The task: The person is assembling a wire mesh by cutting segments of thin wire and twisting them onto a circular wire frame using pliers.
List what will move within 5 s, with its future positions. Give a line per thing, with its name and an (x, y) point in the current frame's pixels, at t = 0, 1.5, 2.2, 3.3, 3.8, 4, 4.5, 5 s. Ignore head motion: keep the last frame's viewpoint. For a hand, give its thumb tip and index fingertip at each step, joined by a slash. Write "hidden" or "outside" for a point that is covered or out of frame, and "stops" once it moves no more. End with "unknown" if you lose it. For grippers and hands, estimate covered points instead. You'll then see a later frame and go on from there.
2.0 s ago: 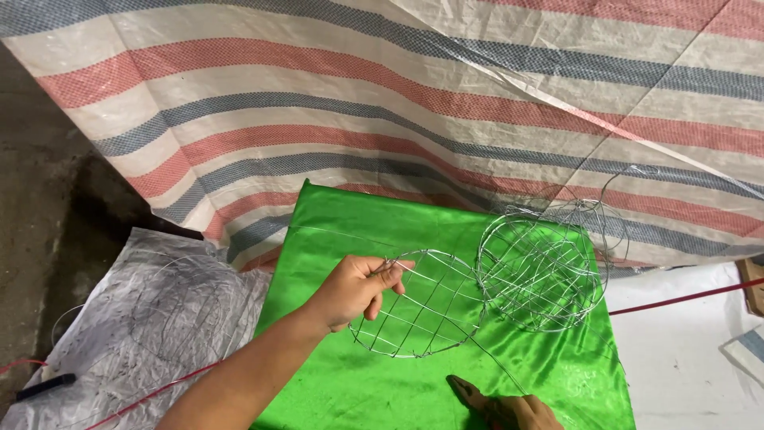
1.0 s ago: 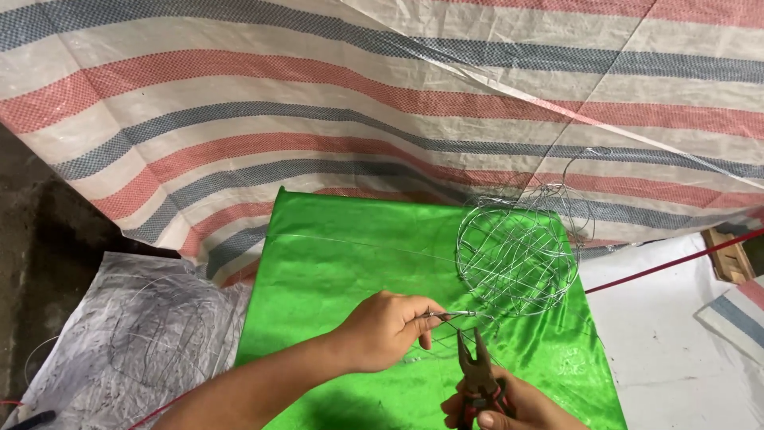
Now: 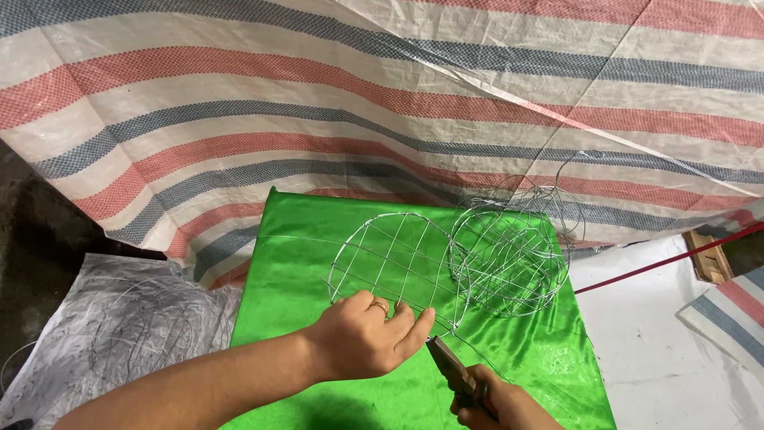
round wire mesh frame: (399, 277) (410, 271) (430, 310) (437, 318) (438, 315) (431, 307) (404, 298) (427, 305)
red and black handled pliers: (466, 382) (506, 399) (483, 399) (480, 381) (478, 384) (480, 384) (496, 385) (524, 400)
left hand: (405, 321)/(428, 311) (414, 312)/(437, 312) (421, 339)/(450, 321) (430, 340)/(442, 324) (433, 337)/(449, 315) (425, 341)/(447, 311) (418, 339)/(438, 319) (435, 358)/(455, 349)
right hand: (464, 414)/(458, 394) outside (489, 388)/(466, 400) (472, 410)/(464, 381) (469, 411)/(463, 383) (469, 417)/(466, 384) (500, 423)/(500, 398) outside

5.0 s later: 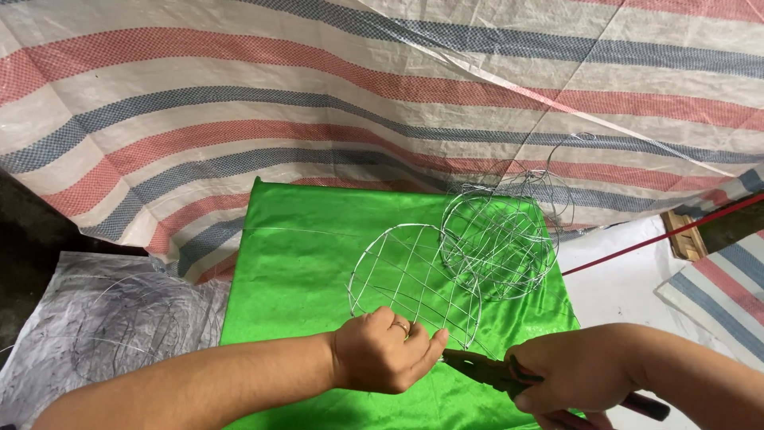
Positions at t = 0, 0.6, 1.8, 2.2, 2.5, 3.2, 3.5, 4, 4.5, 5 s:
round wire mesh frame: (414, 290) (404, 257) (410, 250) (407, 254) (402, 254) (404, 249) (400, 254) (398, 256) (403, 253) (396, 264)
red and black handled pliers: (511, 376) (476, 370) (482, 373) (483, 373) (488, 365) (493, 369) (492, 371) (491, 370) (478, 372) (502, 346)
left hand: (424, 341)/(443, 331) (413, 304)/(438, 290) (427, 299)/(449, 287) (421, 306)/(444, 294) (418, 304)/(441, 293) (422, 301)/(444, 292) (415, 308)/(440, 299) (424, 309)/(436, 295) (417, 307)/(441, 298) (413, 307)/(434, 289)
right hand: (537, 407)/(552, 416) (480, 406)/(464, 376) (490, 361)/(469, 374) (495, 358)/(476, 370) (499, 400)/(485, 375) (506, 356)/(487, 373) (502, 398)/(486, 377) (497, 387)/(488, 378) (489, 360)/(479, 384) (512, 375)/(512, 353)

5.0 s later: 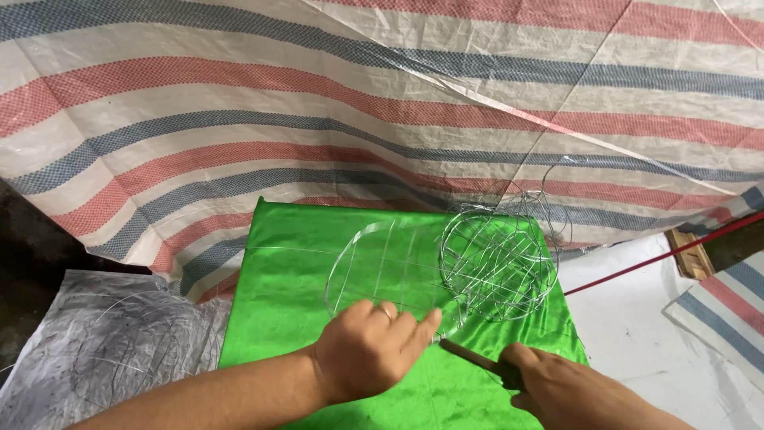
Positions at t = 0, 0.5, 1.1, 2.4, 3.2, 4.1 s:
round wire mesh frame: (396, 283) (437, 343) (434, 336) (422, 331) (406, 305) (432, 281)
red and black handled pliers: (504, 370) (474, 365) (465, 348) (467, 338) (488, 383) (455, 409)
left hand: (413, 326)/(433, 309) (425, 331)/(434, 333) (428, 324)/(430, 335) (431, 301)/(425, 327) (408, 283)/(412, 276) (385, 259)/(394, 247)
right hand: (513, 401)/(514, 379) (463, 398)/(468, 355) (443, 371)/(453, 341) (450, 360)/(457, 339) (477, 413)/(474, 374) (447, 407)/(459, 366)

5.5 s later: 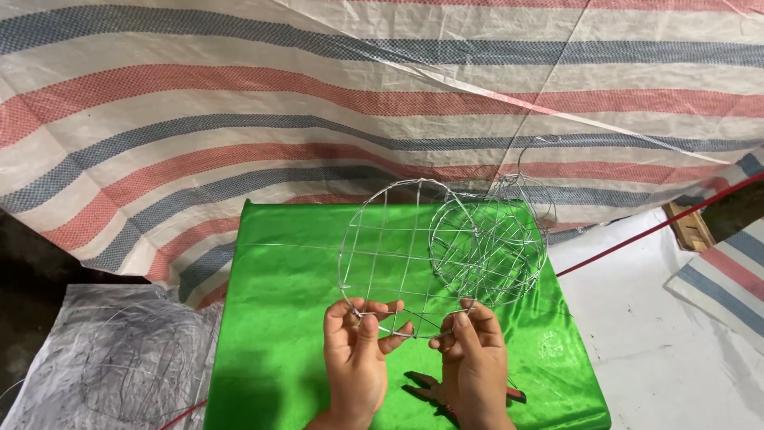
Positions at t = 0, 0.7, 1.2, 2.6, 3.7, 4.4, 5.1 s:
round wire mesh frame: (408, 258) (399, 267) (382, 295) (364, 343) (365, 317) (369, 325) (375, 324)
left hand: (373, 321)/(363, 302) (365, 337)/(353, 316) (363, 298)/(320, 265) (407, 334)/(382, 320) (403, 299)/(377, 293) (409, 315)/(382, 311) (419, 326)/(394, 315)
right hand: (461, 319)/(466, 304) (468, 319)/(456, 323) (435, 307)/(439, 315) (413, 323)/(409, 318) (406, 284)/(404, 276) (414, 308)/(412, 300) (428, 305)/(429, 312)

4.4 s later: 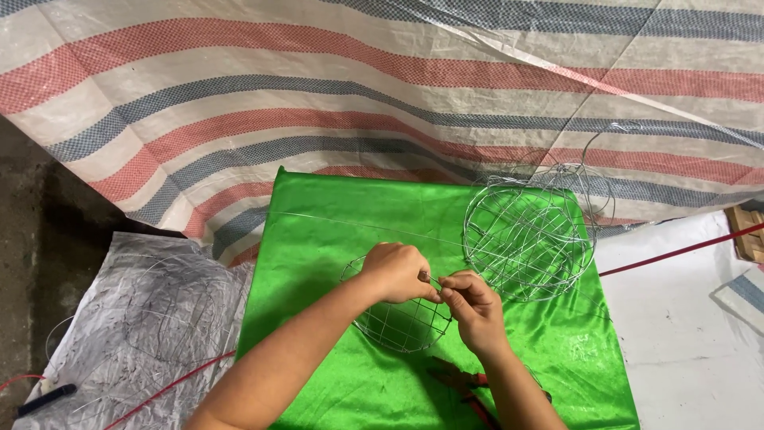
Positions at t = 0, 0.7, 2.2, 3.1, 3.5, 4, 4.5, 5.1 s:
round wire mesh frame: (396, 305) (401, 304) (405, 322) (409, 332) (408, 316) (399, 291) (408, 268) (431, 257)
red and black handled pliers: (468, 385) (468, 385) (468, 385) (468, 385) (468, 385) (492, 396) (507, 402) (497, 400)
left hand: (438, 300)/(411, 293) (448, 312)/(423, 298) (457, 321)/(429, 309) (454, 338)/(431, 325) (457, 309)/(422, 302) (446, 296)/(419, 282) (463, 278)/(425, 294) (474, 302)/(451, 311)
right hand: (445, 293)/(443, 285) (459, 292)/(459, 299) (472, 317)/(471, 321) (471, 337)/(480, 342) (507, 375)/(504, 340) (492, 410)/(487, 401) (498, 398)/(471, 392) (491, 424)/(476, 397)

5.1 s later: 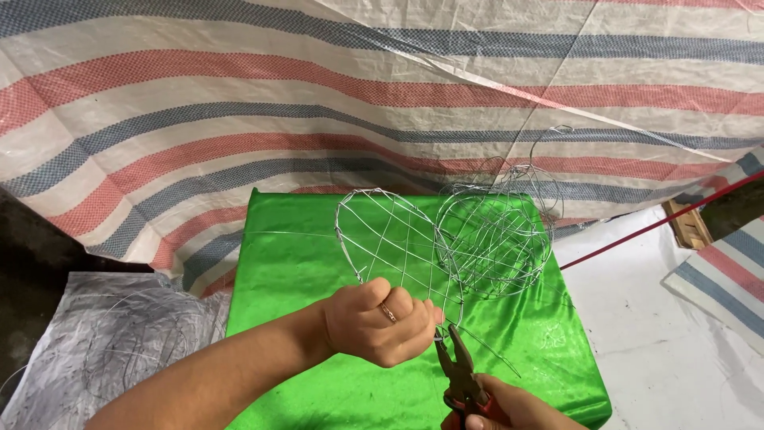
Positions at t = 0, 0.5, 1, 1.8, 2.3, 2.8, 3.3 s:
round wire mesh frame: (399, 263) (407, 261) (411, 264) (417, 272) (428, 271) (434, 272) (435, 262)
red and black handled pliers: (467, 388) (466, 393) (468, 400) (470, 407) (474, 408) (480, 403) (480, 382)
left hand: (440, 301)/(420, 311) (445, 305)/(426, 315) (450, 306)/(430, 318) (455, 307)/(428, 328) (462, 308)/(446, 323) (469, 312)/(451, 323) (472, 304)/(449, 310)

